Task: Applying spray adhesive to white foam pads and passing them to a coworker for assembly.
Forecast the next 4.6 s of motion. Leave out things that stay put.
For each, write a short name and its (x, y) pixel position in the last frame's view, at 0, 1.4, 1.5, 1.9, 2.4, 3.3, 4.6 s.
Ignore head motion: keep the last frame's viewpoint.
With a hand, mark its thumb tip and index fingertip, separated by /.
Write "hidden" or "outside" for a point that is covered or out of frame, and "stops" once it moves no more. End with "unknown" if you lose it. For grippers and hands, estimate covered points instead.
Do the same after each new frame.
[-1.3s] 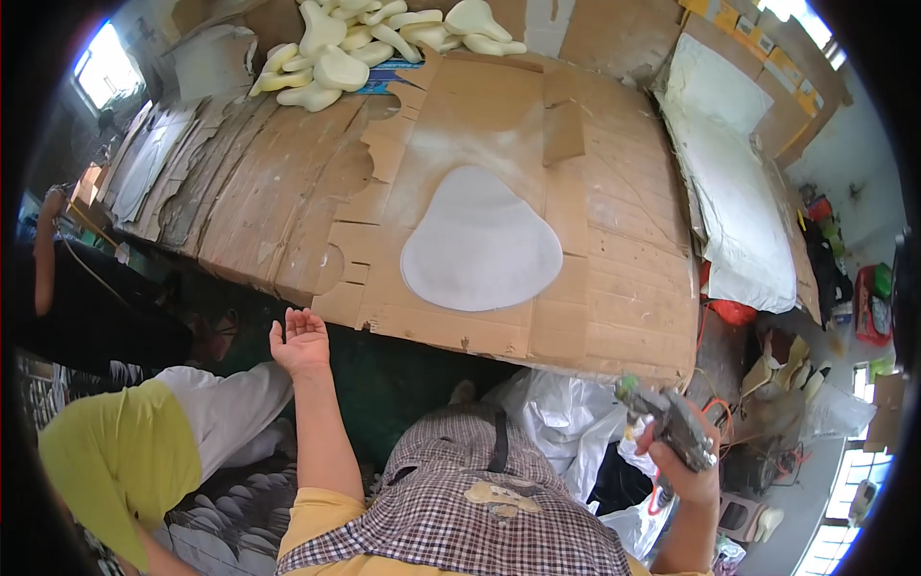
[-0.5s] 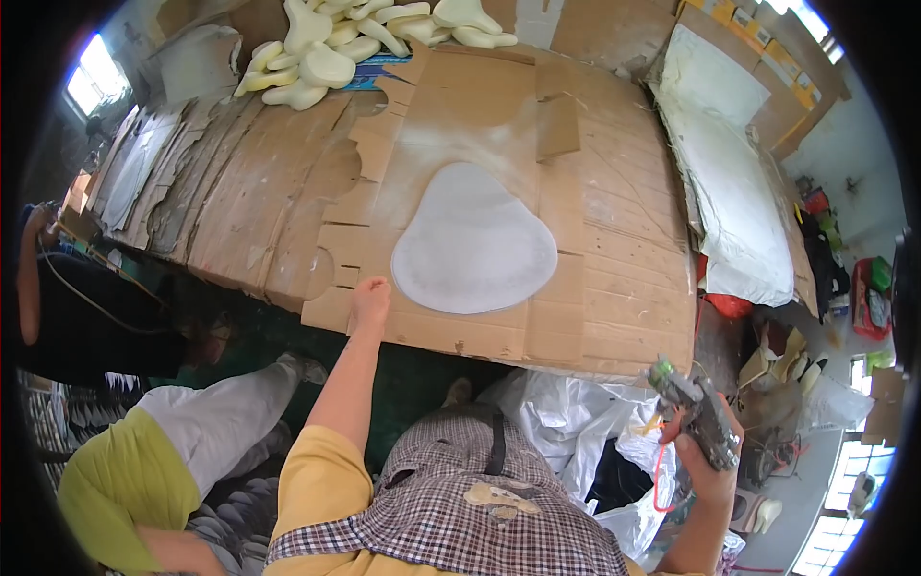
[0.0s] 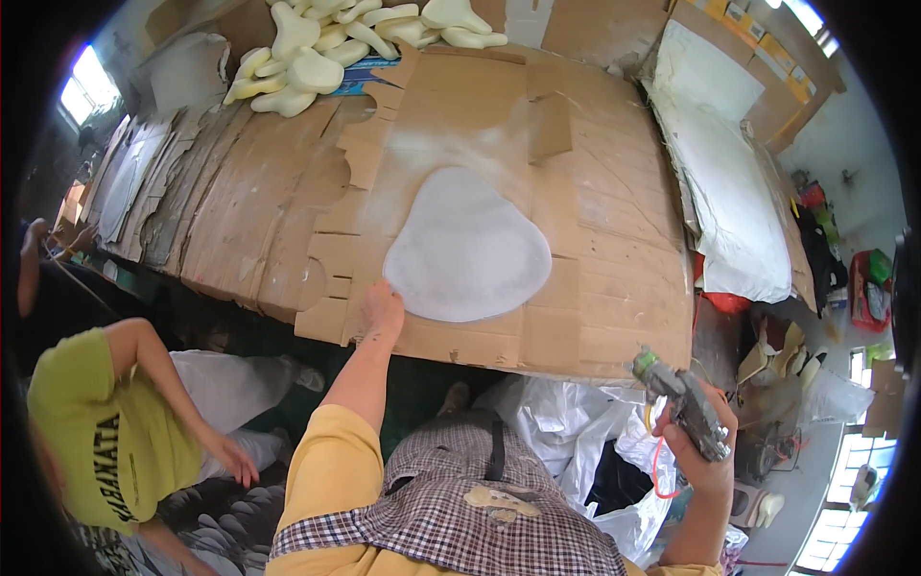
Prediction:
metal spray gun: (688, 405) (693, 446) (698, 449) (684, 452) (687, 464) (677, 476) (691, 419)
white saddle-shaped pad with brown backing: (466, 251) (468, 251) (468, 250) (408, 219) (244, 270) hidden hidden
left hand: (394, 294)/(387, 286) (421, 291)/(412, 275) (421, 286)/(414, 268) (350, 208)/(343, 186) (186, 298)/(187, 291) (240, 368)/(253, 357) (382, 296)/(383, 295)
right hand: (664, 432)/(676, 385) (670, 468)/(680, 428) (672, 471)/(684, 431) (662, 478)/(673, 430) (672, 485)/(685, 442) (659, 500)/(666, 457) (666, 455)/(680, 402)

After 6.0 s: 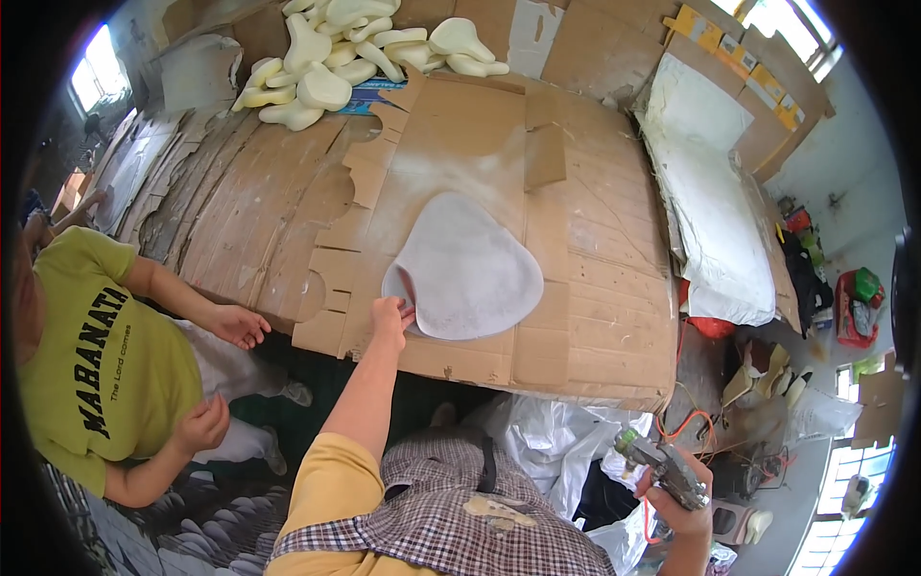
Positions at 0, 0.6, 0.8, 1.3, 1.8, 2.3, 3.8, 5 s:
metal spray gun: (668, 467) (670, 469) (677, 457) (651, 470) (654, 476) (681, 445) (683, 423) (681, 425)
white saddle-shaped pad with brown backing: (466, 269) (470, 267) (467, 233) (271, 274) (183, 248) (183, 248) hidden hidden
white saddle-shaped pad with brown backing: hidden hidden (464, 295) (464, 295) (464, 295) (464, 295) (464, 295) (483, 272)
left hand: (397, 297)/(400, 294) (426, 295)/(409, 272) (442, 246)/(427, 213) (226, 264)/(213, 239) (195, 340)/(203, 320) (242, 356)/(252, 344) (378, 297)/(376, 295) (397, 297)/(393, 289)
right hand: (649, 494)/(655, 452) (653, 494)/(659, 457) (657, 482)/(663, 445) (635, 499)/(640, 453) (635, 501)/(642, 458) (659, 468)/(675, 427) (663, 457)/(672, 408) (659, 452)/(669, 412)

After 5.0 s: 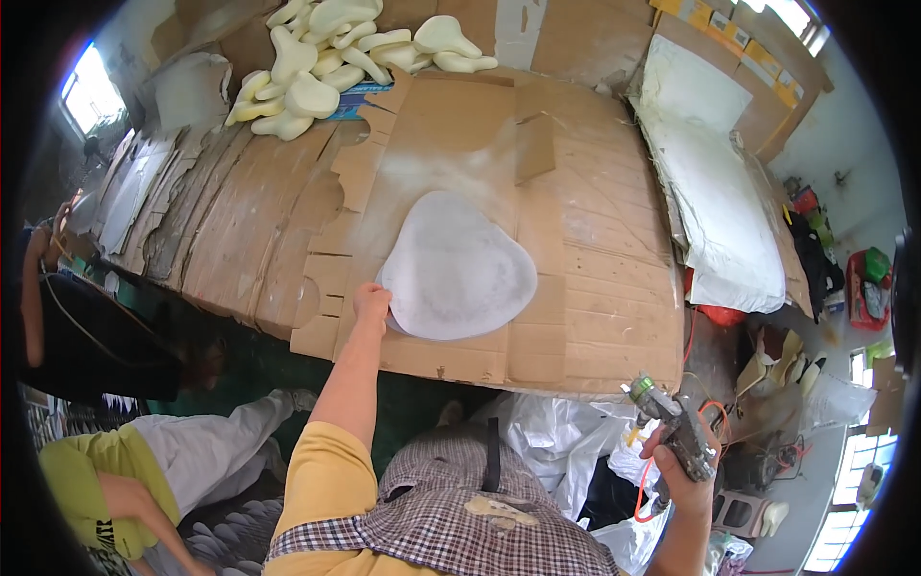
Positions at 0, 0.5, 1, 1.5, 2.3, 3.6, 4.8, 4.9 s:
metal spray gun: (678, 425) (672, 473) (645, 453) (654, 462) (653, 422) (678, 410) (664, 435) (675, 403)
white saddle-shaped pad with brown backing: (458, 269) (458, 269) (453, 248) (245, 281) (159, 507) hidden hidden hidden
white saddle-shaped pad with brown backing: hidden hidden (448, 288) (448, 288) (448, 288) (448, 288) (454, 268) (455, 267)
left hand: (391, 297)/(387, 289) (406, 309)/(398, 296) (412, 236)/(403, 214) (193, 285)/(186, 268) (237, 387)/(253, 365) (310, 343)/(314, 343) (395, 311)/(391, 313) (395, 309)/(393, 310)
right hand: (653, 454)/(665, 411) (653, 500)/(656, 462) (632, 483)/(640, 436) (635, 491)/(640, 445) (629, 453)/(638, 407) (656, 436)/(669, 391) (652, 455)/(652, 418) (652, 440)/(656, 399)

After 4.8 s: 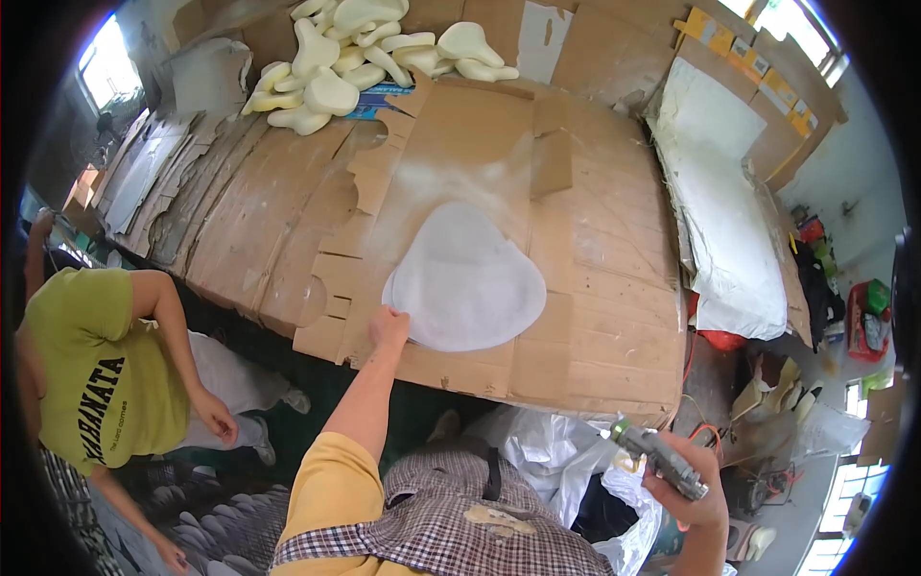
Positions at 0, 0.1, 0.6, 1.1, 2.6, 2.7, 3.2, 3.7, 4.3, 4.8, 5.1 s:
metal spray gun: (663, 458) (676, 427) (654, 488) (653, 488) (646, 484) (641, 473) (565, 377) (549, 386) stops
white saddle-shaped pad with brown backing: (466, 281) (466, 280) (463, 282) (467, 281) (249, 304) (220, 304) (220, 304) hidden hidden hidden hidden
white saddle-shaped pad with brown backing: hidden hidden hidden hidden (462, 286) (462, 286) (462, 286) (457, 301) (453, 300) (463, 304) (445, 309)
left hand: (401, 318)/(397, 320) (402, 316)/(400, 317) (409, 319)/(404, 307) (413, 311)/(409, 296) (211, 331)/(218, 318) (220, 353)/(234, 335) (411, 238)/(411, 239) (443, 221)/(438, 217) (436, 224)/(434, 222) (386, 247)/(382, 243) (428, 214)/(421, 206)
right hand: (651, 476)/(653, 441) (652, 462)/(658, 422) (636, 513)/(646, 471) (630, 515)/(642, 471) (624, 508)/(636, 466) (620, 500)/(632, 458) (558, 392)/(571, 362) (549, 400)/(553, 370) stops

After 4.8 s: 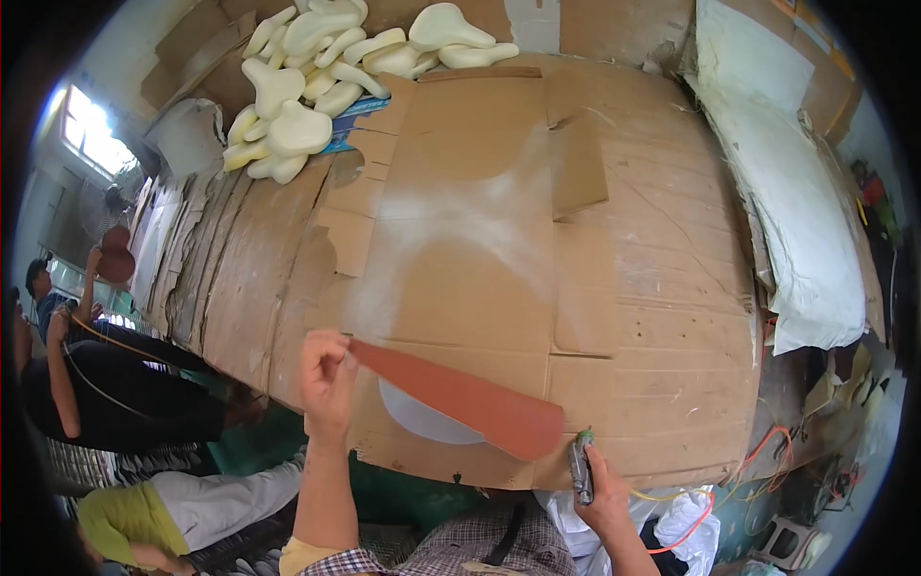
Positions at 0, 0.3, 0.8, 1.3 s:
white saddle-shaped pad with brown backing: (463, 403) (465, 375) (484, 351) (494, 351)
left hand: (349, 355)/(341, 353) (425, 265)/(416, 255) (483, 340)/(473, 306) (457, 266)/(449, 258)

